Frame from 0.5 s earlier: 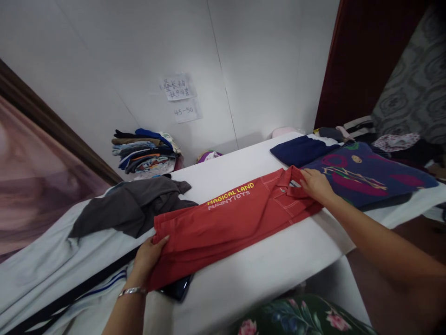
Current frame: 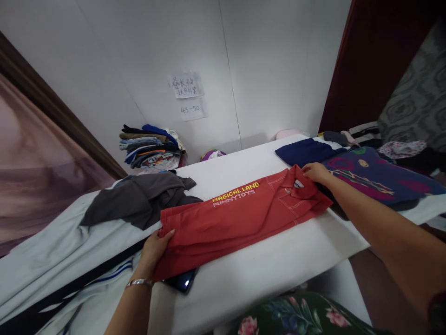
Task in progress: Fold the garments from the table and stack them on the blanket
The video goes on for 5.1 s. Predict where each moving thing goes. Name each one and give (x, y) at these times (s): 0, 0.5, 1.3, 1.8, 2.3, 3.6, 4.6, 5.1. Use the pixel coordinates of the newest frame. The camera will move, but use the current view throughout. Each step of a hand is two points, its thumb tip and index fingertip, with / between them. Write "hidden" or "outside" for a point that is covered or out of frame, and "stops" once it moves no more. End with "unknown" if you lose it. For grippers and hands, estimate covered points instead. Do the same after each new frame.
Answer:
red polo shirt with yellow lettering: (240, 220) (240, 218) (257, 212) (258, 213) (255, 213) stops
right hand: (306, 174)/(303, 173) (268, 187)/(262, 180) (248, 210)/(247, 200) (251, 208)/(248, 202) (261, 179)/(259, 179) (254, 185)/(254, 178) (246, 204)/(245, 196) (269, 203)/(267, 192)

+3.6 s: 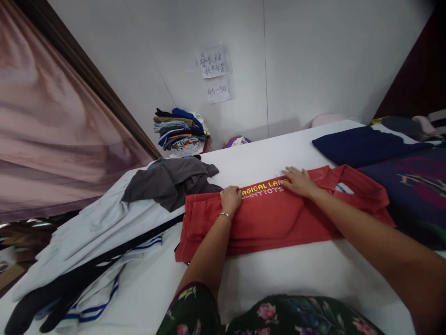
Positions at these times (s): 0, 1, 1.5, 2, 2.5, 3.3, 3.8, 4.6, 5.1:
red polo shirt with yellow lettering: (280, 212) (279, 212) (278, 212) (278, 210) (286, 212) (293, 216) (298, 214) (301, 214) (298, 212)
left hand: (240, 191)/(239, 190) (236, 190)/(239, 189) (236, 190)/(238, 187) (260, 212)/(256, 200) (261, 213)/(258, 202) (252, 232)/(256, 233) (231, 230)/(243, 223) (194, 225)/(196, 214) (196, 215)/(184, 212)
right hand: (282, 181)/(282, 172) (271, 201)/(270, 191) (300, 204)/(298, 190) (300, 203)/(298, 190) (284, 218)/(278, 204) (277, 247)/(270, 233) (281, 237)/(275, 238) (282, 238)/(277, 238) (279, 235)/(270, 223)

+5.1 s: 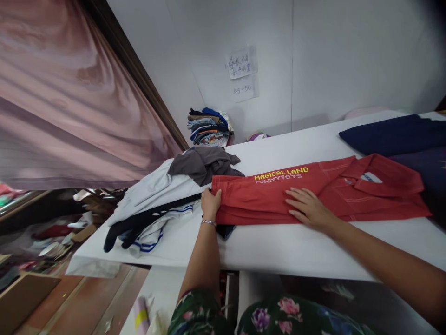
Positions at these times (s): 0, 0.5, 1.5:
red polo shirt with yellow lettering: (312, 193) (305, 194) (293, 196)
left hand: (219, 190)/(209, 188) (250, 188)/(244, 178) (245, 187)/(240, 182)
right hand: (292, 210)/(284, 201) (293, 204)/(291, 193) (316, 185)/(318, 176)

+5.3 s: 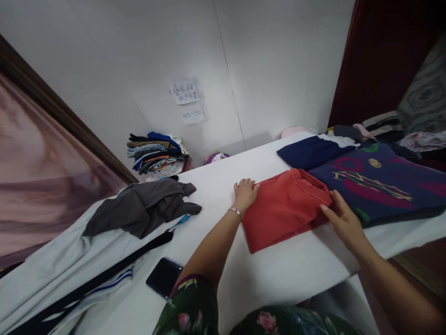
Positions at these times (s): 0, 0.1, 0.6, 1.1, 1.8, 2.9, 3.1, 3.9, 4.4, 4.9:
red polo shirt with yellow lettering: (284, 208) (285, 209) (282, 209) (285, 209) (285, 208) (254, 222) (254, 222) (257, 224) (257, 224) (254, 226)
left hand: (260, 186)/(257, 185) (258, 184)/(256, 185) (259, 183)/(256, 187) (260, 181)/(256, 188) (245, 193)/(241, 196) (227, 215)/(217, 208) (227, 214)/(218, 208) (238, 208)/(226, 200) stops

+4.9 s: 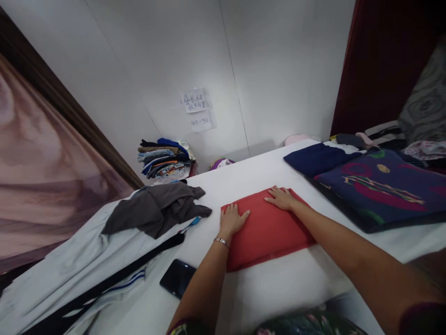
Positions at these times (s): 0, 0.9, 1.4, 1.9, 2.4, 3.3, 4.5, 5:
red polo shirt with yellow lettering: (265, 228) (270, 219) (270, 223) (269, 223) (272, 223) stops
left hand: (248, 210)/(237, 204) (250, 225)/(244, 214) (239, 266)/(238, 248) (232, 266)/(228, 250) (228, 273)/(229, 260) (223, 201)/(227, 205) (235, 199)/(227, 208) (245, 207)/(236, 201)
right hand: (265, 198)/(267, 191) (278, 224)/(275, 209) (308, 242)/(295, 228) (307, 239)/(300, 220) (310, 242)/(302, 227) (274, 187)/(276, 185) (275, 189)/(279, 190) (276, 189)/(279, 190)

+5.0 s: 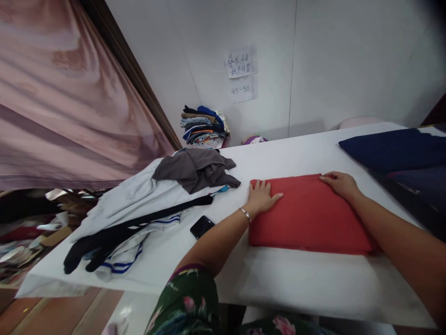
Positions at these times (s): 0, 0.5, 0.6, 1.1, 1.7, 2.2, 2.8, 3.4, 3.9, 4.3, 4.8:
left hand: (277, 187)/(266, 179) (284, 193)/(270, 185) (282, 191)/(267, 183) (270, 188)/(257, 183) (272, 207)/(257, 193) (273, 226)/(259, 206) (269, 205)/(258, 190) (281, 212)/(270, 195) (280, 212)/(269, 196) (265, 203)/(254, 192) (259, 198)/(247, 192)
right hand: (320, 177)/(322, 178) (303, 189)/(303, 181) (302, 191)/(302, 184) (333, 200)/(334, 190) (346, 222)/(346, 205) (338, 250)/(332, 225) (326, 202)/(328, 186) (303, 190)/(304, 181) (349, 190)/(350, 184) (368, 207)/(367, 200) (357, 209)/(363, 197)

